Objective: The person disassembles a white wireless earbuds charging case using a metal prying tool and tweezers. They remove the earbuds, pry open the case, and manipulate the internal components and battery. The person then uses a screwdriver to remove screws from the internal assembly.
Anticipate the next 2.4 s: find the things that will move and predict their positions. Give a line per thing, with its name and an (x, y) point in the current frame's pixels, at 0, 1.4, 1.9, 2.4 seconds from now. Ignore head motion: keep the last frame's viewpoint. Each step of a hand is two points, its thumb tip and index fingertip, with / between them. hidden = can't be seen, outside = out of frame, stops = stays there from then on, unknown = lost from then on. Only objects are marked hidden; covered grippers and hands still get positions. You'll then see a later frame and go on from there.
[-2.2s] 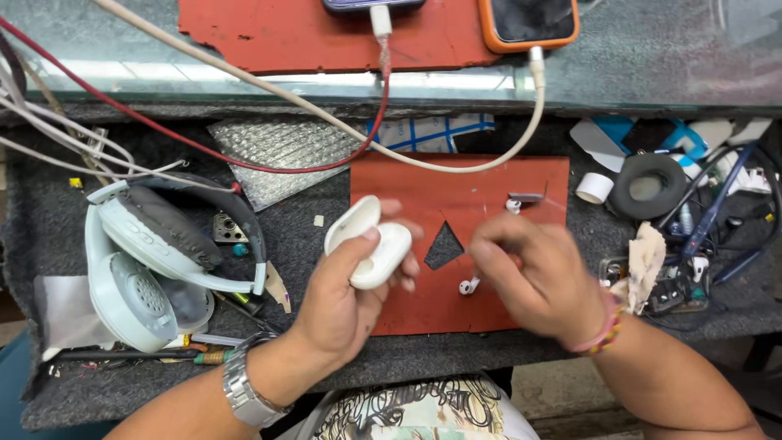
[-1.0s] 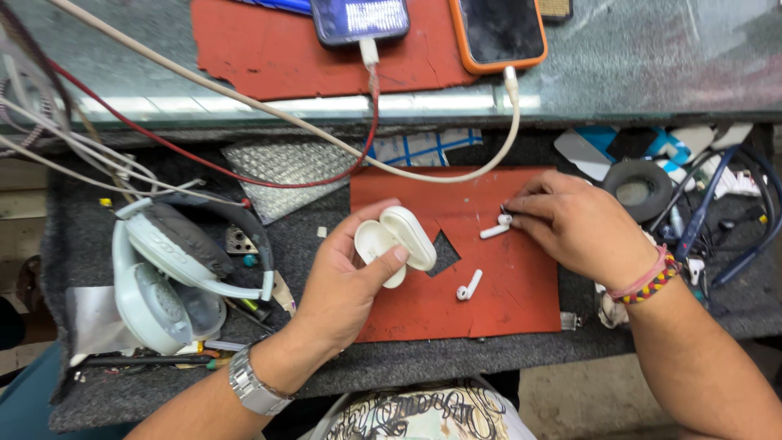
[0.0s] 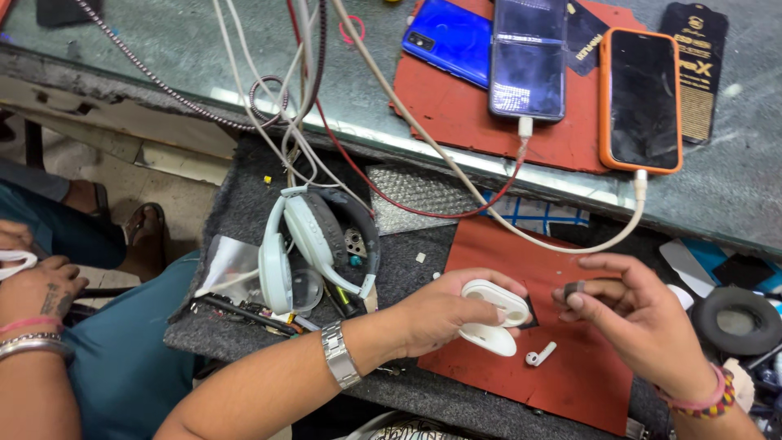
flat metal prying tool: (573, 291) (530, 307) (528, 321) (526, 302)
left hand: (499, 320)/(522, 294) (511, 325)/(524, 303) (507, 337)/(521, 314) (512, 327)/(499, 297)
right hand: (579, 300)/(575, 266) (539, 316)/(539, 297) (542, 325)/(538, 308) (538, 318)/(535, 297)

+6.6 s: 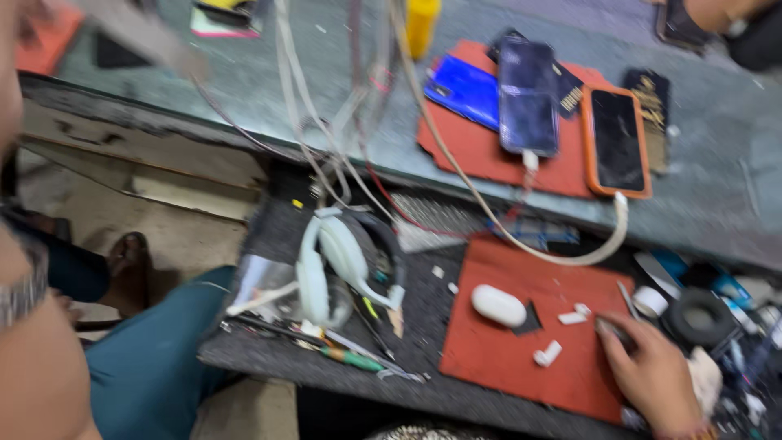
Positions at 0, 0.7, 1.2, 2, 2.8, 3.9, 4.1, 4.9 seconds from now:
white earbuds charging case: (499, 306) (492, 311) (507, 319) (511, 313) (487, 346) (484, 349) (484, 351) (479, 357)
flat metal prying tool: (615, 331) (566, 282) (560, 309) (560, 298) (557, 325) (544, 338) (542, 339) (536, 346)
left hand: (171, 75)/(165, 55) (508, 338)/(519, 294) (532, 344)/(528, 306) (517, 320)/(537, 305) (511, 351)/(541, 328) (525, 347)/(540, 332) (525, 348)/(538, 333) (517, 353)/(535, 341)
right hand: (602, 329)/(607, 314) (564, 295)/(549, 289) (537, 327)/(527, 302) (560, 321)/(531, 307) (562, 331)/(547, 316) (540, 340)/(542, 342) (540, 342)/(542, 344) (536, 350)/(539, 346)

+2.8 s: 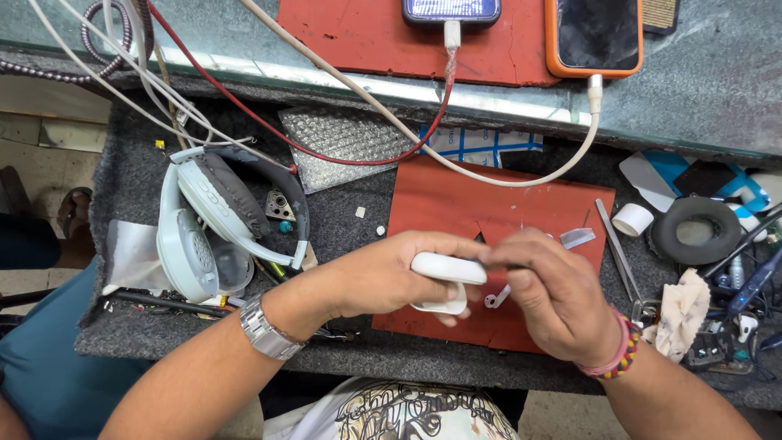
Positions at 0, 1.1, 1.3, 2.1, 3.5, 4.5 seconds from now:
white earbuds charging case: (446, 279) (440, 284) (440, 286) (436, 292) (433, 281) (429, 280)
flat metal prying tool: (501, 266) (491, 279) (489, 281) (482, 289) (465, 273) (458, 278)
left hand: (449, 299)/(489, 267) (462, 296)/(484, 274) (462, 297)/(483, 275) (456, 301)/(482, 283) (449, 292)/(463, 287) (441, 292)/(451, 291)
right hand: (507, 275)/(490, 255) (486, 282)/(489, 284) (486, 285)/(490, 286) (481, 294)/(486, 288) (466, 288)/(476, 280) (460, 289)/(475, 286)

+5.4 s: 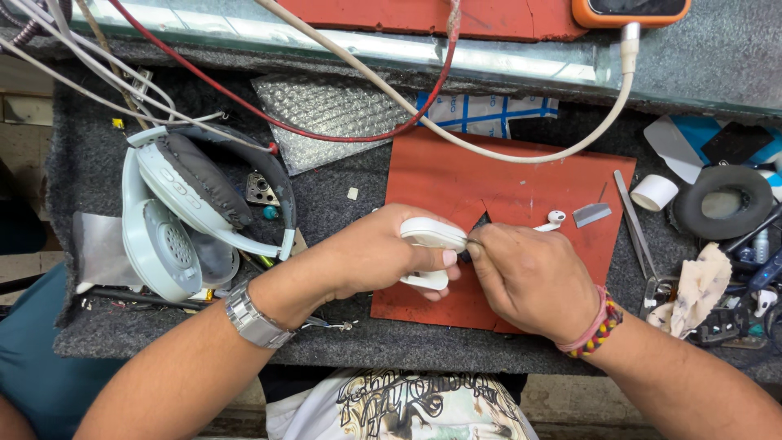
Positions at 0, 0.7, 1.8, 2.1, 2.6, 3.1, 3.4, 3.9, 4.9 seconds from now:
white earbuds charging case: (433, 242) (440, 260) (441, 266) stops
flat metal prying tool: (470, 242) (470, 265) (462, 275) (467, 279) (470, 278) stops
left hand: (450, 257)/(463, 253) (463, 281)/(477, 270) (454, 291)/(468, 276) (469, 297)/(475, 281) (463, 297)/(476, 282) (463, 298)/(472, 283) (462, 295)/(472, 283) (463, 288)/(474, 273) (460, 294)/(473, 282)
right hand: (475, 253)/(482, 252) (473, 278)/(492, 277) (466, 288)/(481, 283) (476, 291)/(487, 286) (476, 291)/(492, 286) (483, 291)/(493, 284) (482, 292)/(496, 287) (472, 281)/(493, 286) (482, 291)/(489, 279)

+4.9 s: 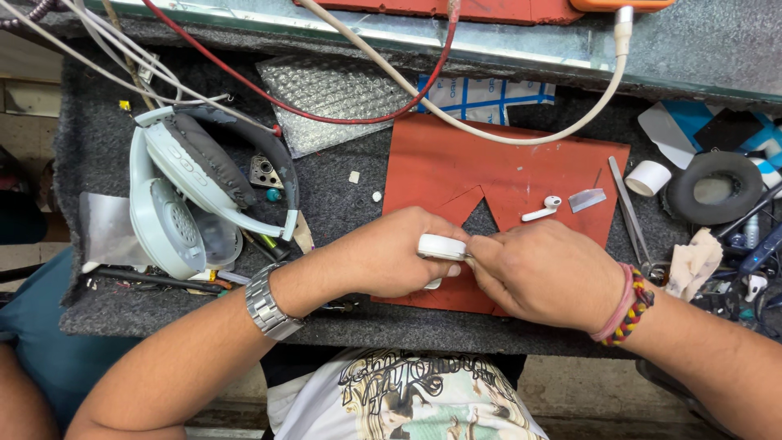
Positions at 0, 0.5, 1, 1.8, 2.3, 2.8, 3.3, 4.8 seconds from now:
flat metal prying tool: (468, 255) (468, 244) (471, 244) (464, 241) (462, 243) (503, 248) (501, 242) (463, 247)
right hand: (479, 272)/(486, 260) (469, 255)/(487, 258) (472, 255)/(481, 243) (478, 254)/(467, 222) (476, 254)/(473, 242) (472, 260)/(469, 252) (510, 255)/(505, 240) (481, 261)/(470, 247)

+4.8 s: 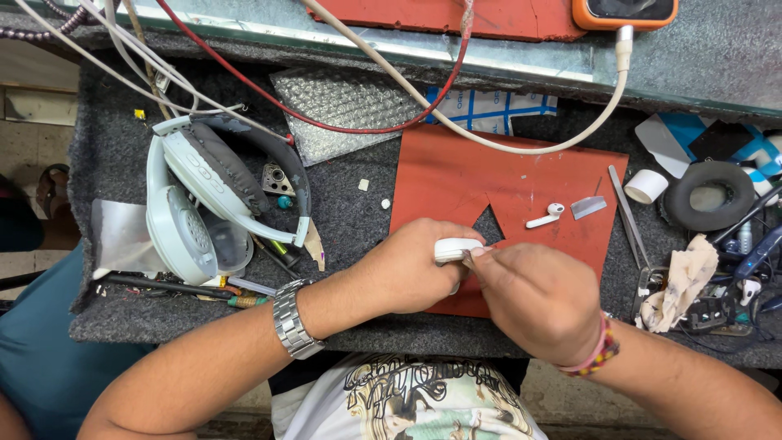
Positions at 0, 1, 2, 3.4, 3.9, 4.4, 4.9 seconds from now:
white earbuds charging case: (456, 251) (450, 256) (461, 231) (451, 242) (451, 248) (449, 263) (453, 251)
flat metal prying tool: (470, 253) (505, 260) (517, 228) (488, 246) (490, 249) (484, 262) (478, 248)
left hand: (464, 272)/(484, 267) (461, 281)/(478, 271) (478, 272)/(499, 207) (464, 212)/(462, 252) (467, 219)/(459, 258) (471, 242)/(459, 269) (472, 226)/(457, 255)
right hand: (488, 266)/(479, 253) (481, 271)/(476, 261) (511, 237)/(520, 221) (500, 254)/(495, 240) (495, 259)/(496, 245) (489, 274)/(489, 264) (492, 255)/(492, 240)

